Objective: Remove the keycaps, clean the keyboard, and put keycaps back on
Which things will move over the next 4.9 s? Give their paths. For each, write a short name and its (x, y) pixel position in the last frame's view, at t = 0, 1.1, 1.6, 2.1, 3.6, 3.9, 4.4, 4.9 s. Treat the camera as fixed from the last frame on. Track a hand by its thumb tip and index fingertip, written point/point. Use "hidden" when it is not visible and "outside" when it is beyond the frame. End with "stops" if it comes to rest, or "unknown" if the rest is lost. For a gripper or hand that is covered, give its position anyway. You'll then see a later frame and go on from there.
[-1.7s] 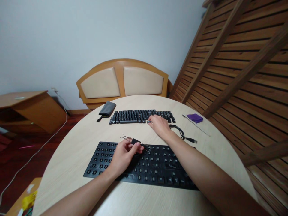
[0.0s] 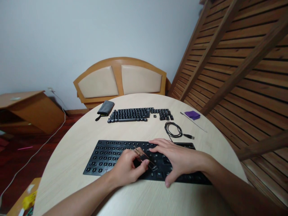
wire keycap puller with black handle: (144, 158) (145, 176) (152, 178) (147, 165) (140, 149) (140, 152) (140, 149) (141, 149)
black keyboard base: (145, 161) (139, 164) stops
black keycap: hidden hidden hidden (152, 179) (150, 149) (150, 147) (151, 148) (152, 149)
left hand: (149, 160)/(146, 169) (149, 180)/(147, 184) (154, 182)/(153, 185) (151, 170)/(142, 182) (144, 148)/(143, 158) (146, 151)/(146, 158) stops
right hand: (168, 190)/(150, 153) (159, 190)/(149, 169) (161, 192)/(150, 172) (157, 189)/(150, 174) (151, 152)/(148, 148) (152, 149)/(146, 145) (151, 152)/(144, 147) (151, 153)/(145, 148)

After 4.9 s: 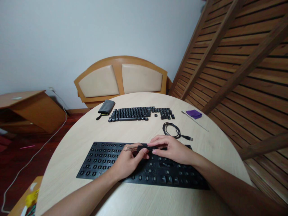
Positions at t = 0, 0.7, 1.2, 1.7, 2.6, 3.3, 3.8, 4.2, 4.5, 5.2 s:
black keycap: (153, 148) (158, 129) (152, 120) (151, 118) (149, 118) (148, 118) (149, 118) stops
right hand: (153, 152)/(146, 147) (157, 131)/(155, 128) (154, 119)/(151, 119) (152, 120)/(150, 118) (148, 119)/(147, 118) (148, 120)/(147, 118) (149, 119)/(147, 117) (152, 118)/(147, 116) (151, 119)/(147, 116) (162, 166)/(162, 161)

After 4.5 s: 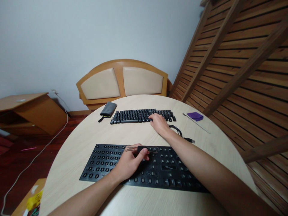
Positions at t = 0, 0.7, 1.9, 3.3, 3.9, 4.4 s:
wire keycap puller with black handle: (142, 148) (144, 154) (150, 168) (152, 179) (150, 164) (146, 149)
black keyboard base: (144, 166) (144, 166) (143, 166) (137, 167) stops
black keycap: hidden (157, 181) (157, 181) hidden (157, 181) (153, 159)
left hand: (148, 147)/(148, 156) (151, 153)/(154, 158) (155, 174)/(160, 175) (157, 187)/(153, 188) (156, 171)/(153, 175) (151, 153)/(147, 159)
right hand: (152, 121)/(148, 118) (164, 169)/(164, 164) (169, 194)/(160, 173) (160, 196)/(159, 180) (158, 189)/(159, 179) (154, 163)/(154, 159)

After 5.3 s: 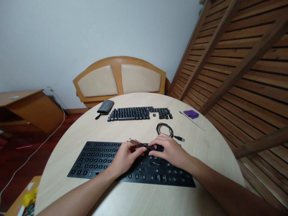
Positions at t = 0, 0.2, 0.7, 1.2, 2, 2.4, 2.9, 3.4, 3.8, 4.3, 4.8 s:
black keycap: (152, 148) (152, 150) (153, 150) (158, 149) (153, 119) stops
right hand: (149, 155)/(149, 148) (149, 157)/(148, 150) (156, 149)/(150, 151) (159, 152)/(155, 149) (157, 120)/(151, 115) (156, 119)/(151, 115) (156, 119)/(150, 113) (158, 115)/(154, 111) (166, 119)/(165, 115) (163, 118)/(162, 117) (164, 119)/(163, 117)

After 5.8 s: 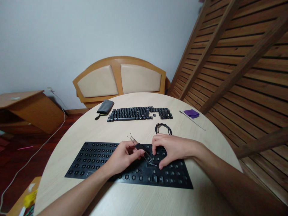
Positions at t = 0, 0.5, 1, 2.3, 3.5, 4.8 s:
wire keycap puller with black handle: (140, 147) (147, 166) (150, 170) (150, 164) (137, 141) (136, 138)
black keycap: (155, 178) (155, 178) (155, 178) (152, 178) (145, 145) (156, 124)
left hand: (146, 151)/(141, 156) (152, 172)/(145, 176) (155, 176)/(150, 179) (155, 171)/(146, 175) (142, 143)/(139, 148) (141, 140)/(137, 147)
right hand: (161, 171)/(156, 157) (162, 184)/(157, 168) (161, 192)/(158, 172) (156, 186)/(154, 173) (146, 149)/(142, 139) (156, 125)/(153, 124)

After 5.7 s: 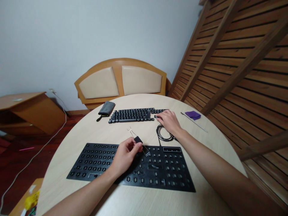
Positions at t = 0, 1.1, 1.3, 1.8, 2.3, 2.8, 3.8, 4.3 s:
wire keycap puller with black handle: (138, 140) (141, 143) (145, 150) (154, 166) (159, 179) (157, 167) (139, 144) (141, 144)
black keycap: (163, 182) (163, 182) (163, 182) (163, 182) (163, 182) (162, 183) (149, 146) (151, 143)
left hand: (143, 142)/(139, 149) (145, 147)/(141, 153) (149, 155)/(144, 162) (158, 170)/(151, 176) (165, 187)/(161, 188) (161, 172)/(154, 178) (145, 145)/(142, 150) (145, 146)/(144, 150)
right hand: (157, 118)/(156, 116) (158, 118)/(157, 117) (159, 134)/(158, 135) (166, 194)/(163, 176) (163, 191)/(162, 178) (163, 187)/(163, 180) (148, 149)/(147, 147) (149, 152)/(146, 143)

